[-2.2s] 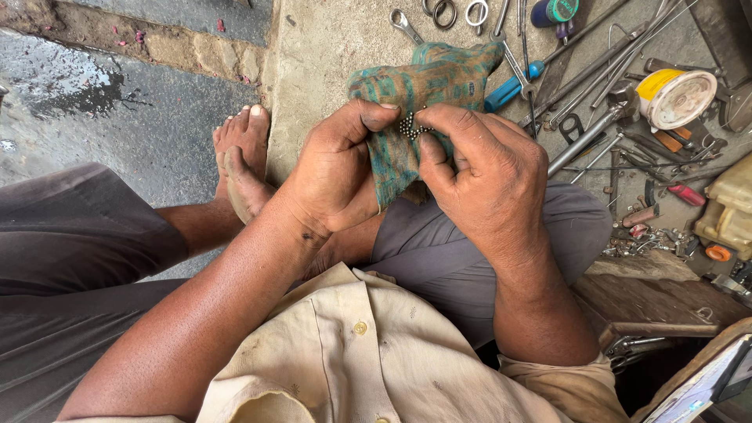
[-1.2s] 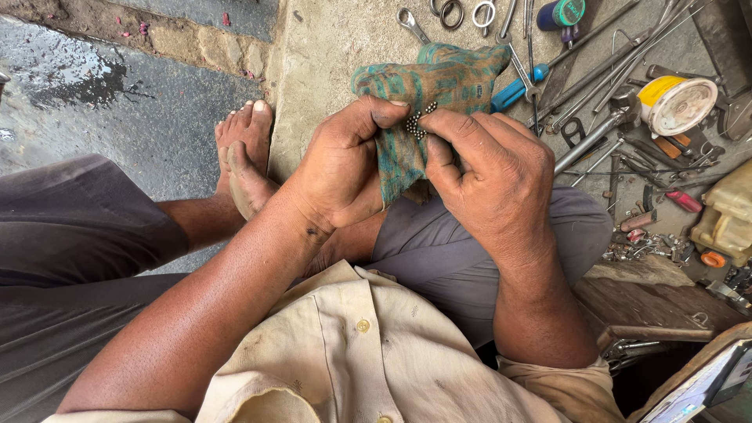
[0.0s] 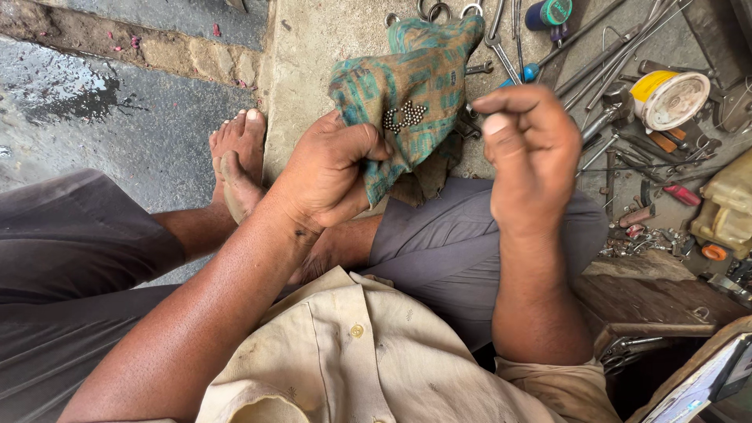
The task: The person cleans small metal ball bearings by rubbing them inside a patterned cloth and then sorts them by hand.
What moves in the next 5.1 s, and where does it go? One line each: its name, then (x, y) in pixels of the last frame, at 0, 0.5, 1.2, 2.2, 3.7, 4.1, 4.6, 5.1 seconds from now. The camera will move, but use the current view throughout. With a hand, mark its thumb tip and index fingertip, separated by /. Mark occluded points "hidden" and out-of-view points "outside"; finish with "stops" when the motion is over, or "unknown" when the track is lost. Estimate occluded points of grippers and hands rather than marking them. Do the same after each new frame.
bunch of small steel ball bearings: (404, 116) (407, 117) (407, 122) (402, 131) (409, 118) stops
left hand: (380, 148)/(392, 124) (368, 111)/(418, 101) (367, 99)/(417, 99) (376, 105)/(415, 108) (353, 95)/(408, 97) (356, 95)/(408, 93) (359, 92)/(415, 91) (362, 93)/(415, 94)
right hand: (496, 119)/(487, 116) (450, 135)/(444, 107) (433, 135)/(433, 111) (414, 134)/(421, 124) (437, 151)/(409, 123) (429, 148)/(416, 117) (443, 131)/(437, 104) (433, 131)/(427, 101)

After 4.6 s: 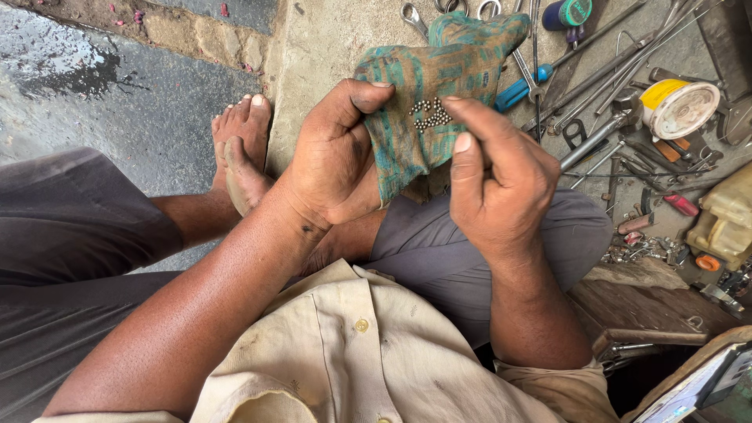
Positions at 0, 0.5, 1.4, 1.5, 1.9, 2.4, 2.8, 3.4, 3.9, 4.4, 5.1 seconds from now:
left hand: (379, 83)/(437, 86) (381, 85)/(436, 89) (397, 102)/(435, 110) (396, 98)/(437, 106) (377, 80)/(434, 77) (381, 86)/(438, 83) (378, 85)/(434, 85) (367, 82)/(416, 81) (368, 80)/(429, 81) (369, 84)/(426, 91) (365, 87)/(420, 88)
right hand: (463, 129)/(459, 100) (452, 129)/(451, 97) (430, 130)/(436, 116) (431, 128)/(438, 118) (555, 108)/(552, 101) (483, 119)/(484, 110) (470, 124)/(461, 105) (438, 156)/(415, 116) (478, 133)/(479, 110) (444, 158)/(425, 137) (434, 162)/(412, 128)

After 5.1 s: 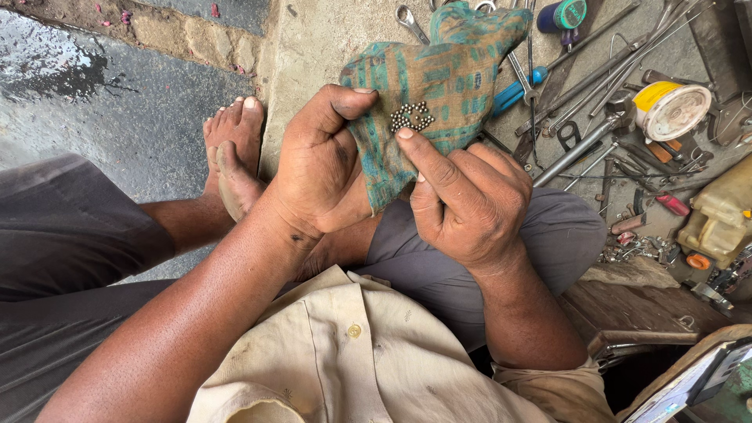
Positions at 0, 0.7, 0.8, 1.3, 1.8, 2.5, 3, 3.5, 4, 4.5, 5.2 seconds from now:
left hand: (358, 88)/(415, 90) (367, 88)/(423, 84) (365, 88)/(422, 83) (367, 90)/(417, 92) (368, 90)/(428, 91) (368, 89)/(427, 89) (370, 91)/(419, 94) (370, 94)/(418, 93) (372, 92)/(420, 94) (377, 90)/(429, 96) (380, 99)/(427, 105)
right hand: (429, 165)/(407, 131) (461, 140)/(462, 110) (459, 142)/(458, 112) (446, 146)/(439, 121) (458, 137)/(462, 103) (454, 136)/(457, 112) (436, 139)/(440, 114) (439, 136)/(446, 112) (442, 139)/(448, 114) (438, 142)/(444, 118) (419, 141)/(426, 123)

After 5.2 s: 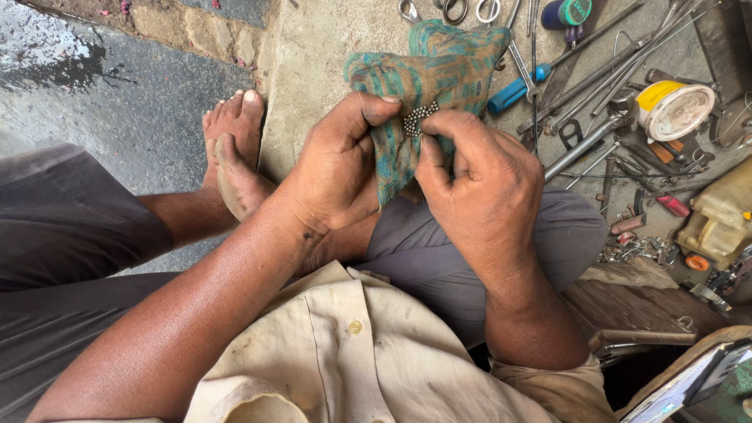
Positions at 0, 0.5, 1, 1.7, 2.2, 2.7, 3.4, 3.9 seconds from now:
single small steel ball bearing: hidden (468, 135) (488, 136) (480, 143) (491, 141) (497, 142) (507, 140) hidden
left hand: (385, 98)/(432, 104) (379, 93)/(431, 92) (373, 87)/(432, 85) (376, 88)/(438, 88) (376, 90)/(431, 90) (375, 91)/(431, 91) (375, 88)/(431, 88) (368, 90)/(432, 90)
right hand: (424, 140)/(431, 122) (472, 135)/(472, 132) (503, 140)/(486, 139) (487, 148)/(482, 139) (508, 143)/(484, 143) (519, 144)/(486, 150) (533, 139)/(497, 152) (501, 137)/(492, 136)

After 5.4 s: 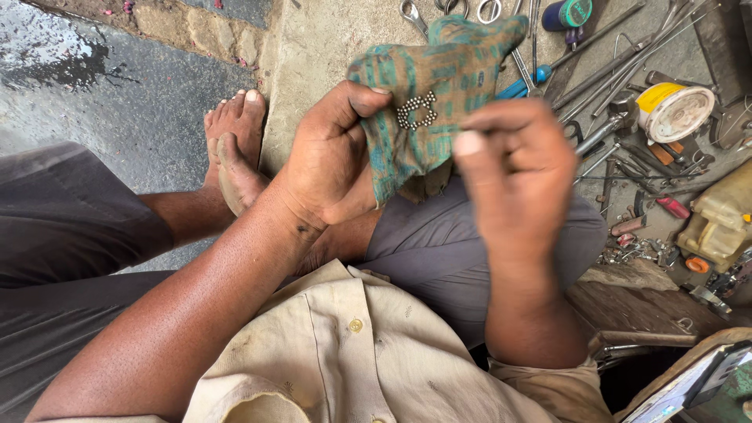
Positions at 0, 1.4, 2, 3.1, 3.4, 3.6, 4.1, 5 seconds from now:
bunch of small steel ball bearings: (416, 112) (423, 121) (417, 132) (420, 116) stops
left hand: (376, 89)/(428, 88) (383, 95)/(435, 99) stops
right hand: (466, 140)/(473, 131) (438, 140)/(439, 111) (416, 137)/(419, 120) (474, 138)/(469, 118) (421, 138)/(424, 120) (433, 132)/(431, 117) (430, 137)/(435, 114) (424, 134)/(432, 113)

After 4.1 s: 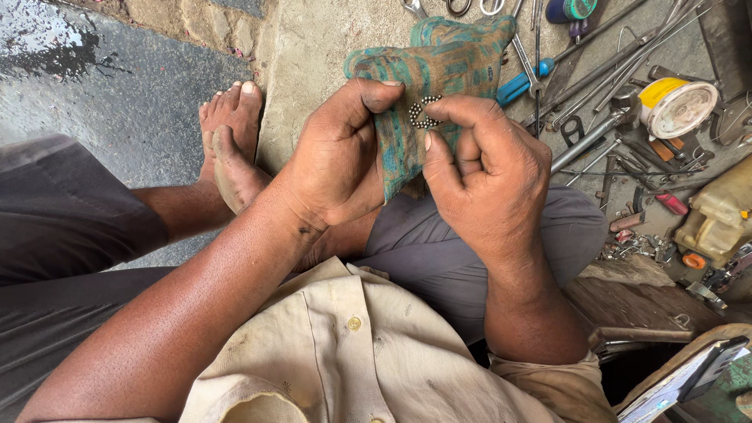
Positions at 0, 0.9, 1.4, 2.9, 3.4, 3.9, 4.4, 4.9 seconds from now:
left hand: (388, 82)/(439, 86) (390, 86)/(436, 89) (384, 83)/(442, 85) (375, 76)/(430, 76) (373, 76)/(430, 74) (377, 78)/(431, 81) (373, 80)/(422, 83) (381, 78)/(431, 91)
right hand: (433, 133)/(440, 109) (428, 130)/(437, 108) (448, 122)/(459, 111) (456, 137)/(451, 103) (442, 144)/(436, 107) (447, 142)/(439, 103) (440, 142)/(426, 103) (434, 147)/(424, 107)

